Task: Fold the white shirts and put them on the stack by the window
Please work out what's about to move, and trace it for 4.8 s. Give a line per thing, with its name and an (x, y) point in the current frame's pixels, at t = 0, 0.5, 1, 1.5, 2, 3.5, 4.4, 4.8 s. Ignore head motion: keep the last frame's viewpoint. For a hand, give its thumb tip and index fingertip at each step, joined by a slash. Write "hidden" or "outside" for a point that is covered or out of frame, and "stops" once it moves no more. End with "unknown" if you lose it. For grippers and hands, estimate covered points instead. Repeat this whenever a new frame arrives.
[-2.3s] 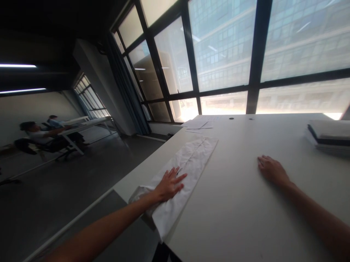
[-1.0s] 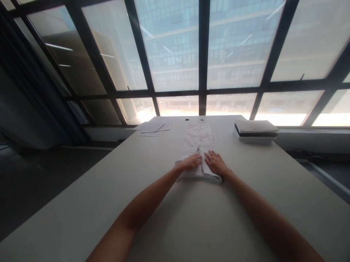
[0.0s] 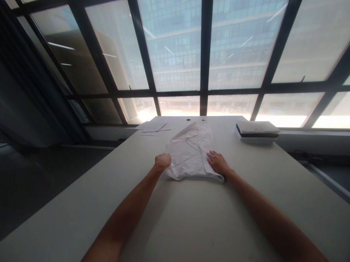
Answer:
white shirt: (192, 148) (192, 148) (193, 148) (200, 150) (201, 150) (200, 159) (201, 161) (200, 164)
left hand: (170, 159)/(170, 159) (186, 160)/(187, 155) (186, 160)/(187, 155) (186, 160)/(188, 155) (186, 160)/(187, 154) (187, 170)/(194, 169) (191, 215)/(203, 205) (195, 172)/(198, 169)
right hand: (208, 159)/(207, 154) (207, 158)/(205, 153) (211, 157)/(207, 151) (235, 152)/(234, 154) (217, 158)/(222, 152) (218, 187)/(206, 178) (215, 205)/(204, 189) (210, 170)/(207, 169)

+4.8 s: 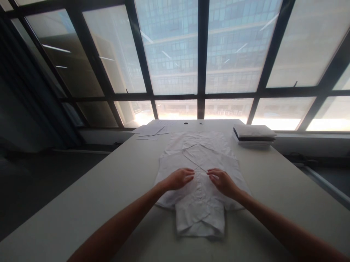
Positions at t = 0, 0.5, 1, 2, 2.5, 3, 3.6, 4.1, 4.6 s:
white shirt: (199, 170) (197, 167) (198, 167) (194, 165) (190, 167) stops
left hand: (193, 179)/(197, 175) (189, 161)/(188, 156) (190, 161)/(189, 150) (190, 167)/(189, 159) (183, 168)/(182, 160) (183, 168)/(182, 160) (184, 173)/(183, 164) (206, 153)/(205, 149) unknown
right hand: (209, 176)/(205, 175) (194, 140)/(190, 144) (202, 134)/(200, 135) (330, 168)/(324, 169) (293, 167)/(298, 166) (224, 175)/(226, 166) (260, 172)/(260, 165) (220, 162)/(221, 157) (212, 172)/(212, 164)

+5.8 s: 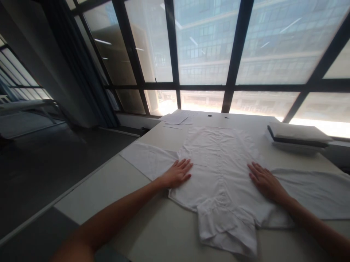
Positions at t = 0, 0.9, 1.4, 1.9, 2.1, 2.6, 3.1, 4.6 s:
white shirt: (219, 164) (224, 166) (223, 165) (224, 165) stops
left hand: (191, 175)/(193, 164) (224, 180)/(225, 170) (218, 179)/(224, 168) (219, 176)/(221, 167) (220, 176)/(222, 168) (229, 185)/(235, 174) (232, 189)/(234, 173) (227, 183)/(224, 170)
right hand: (251, 174)/(248, 165) (253, 181)/(252, 171) (217, 168)/(217, 160) (251, 166)/(255, 160) (255, 166)/(260, 160) (237, 173)/(235, 163) (230, 175)/(228, 167) (230, 177)/(229, 167)

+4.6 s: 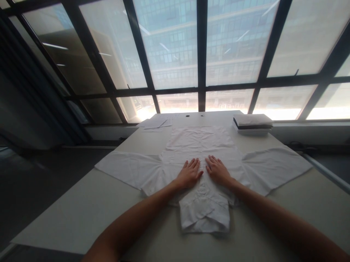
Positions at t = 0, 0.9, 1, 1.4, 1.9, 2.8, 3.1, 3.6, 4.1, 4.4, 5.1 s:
white shirt: (202, 158) (202, 158) (201, 157) (201, 158) (202, 158) (203, 170) stops
left hand: (203, 172)/(201, 162) (189, 176)/(189, 165) (196, 177)/(197, 166) (191, 183)/(192, 170) (196, 171)/(197, 160) (202, 168)/(202, 159) (198, 157)/(200, 151) unknown
right hand: (207, 166)/(206, 158) (219, 173)/(217, 164) (211, 177)/(208, 168) (229, 179)/(226, 168) (220, 165)/(219, 156) (204, 168)/(203, 159) (199, 164)/(197, 154) (227, 149)/(228, 144) (210, 152)/(208, 146) (224, 143)/(226, 139) (218, 147)/(219, 142)

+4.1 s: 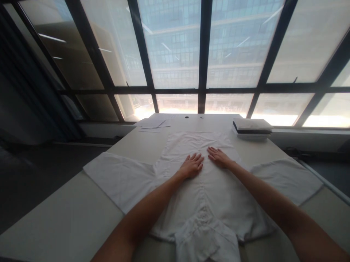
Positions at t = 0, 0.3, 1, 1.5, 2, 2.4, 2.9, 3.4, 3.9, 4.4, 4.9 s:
white shirt: (202, 173) (202, 173) (201, 173) (201, 173) (201, 173) (201, 172) (201, 173) (200, 186) stops
right hand: (209, 156)/(207, 150) (223, 148)/(225, 143) (217, 151)/(218, 146) (206, 152)/(206, 147) (205, 153)/(205, 147) (204, 153)/(205, 147) (205, 153)/(205, 147) (201, 161)/(199, 153) (222, 146)/(223, 142) (201, 155)/(200, 150) (201, 155)/(201, 149)

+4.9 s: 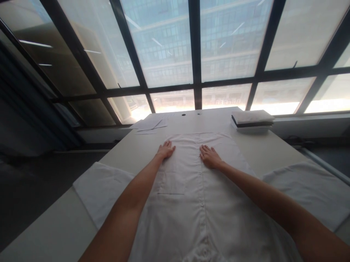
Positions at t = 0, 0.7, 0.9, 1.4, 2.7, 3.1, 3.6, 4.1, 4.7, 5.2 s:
left hand: (175, 146)/(172, 142) (198, 154)/(198, 147) (199, 155)/(198, 147) (199, 153)/(199, 146) (172, 140)/(169, 137) (192, 149)/(193, 143) (193, 149)/(192, 143) (197, 142)/(198, 137) (186, 145)/(186, 140) (173, 151)/(171, 146)
right hand: (200, 155)/(199, 147) (207, 141)/(207, 136) (216, 136)/(218, 132) (203, 147)/(202, 142) (204, 148)/(203, 142) (195, 151)/(190, 144) (200, 137)/(201, 132) (199, 143)/(198, 138) (210, 142)/(210, 136) (221, 147)/(222, 142)

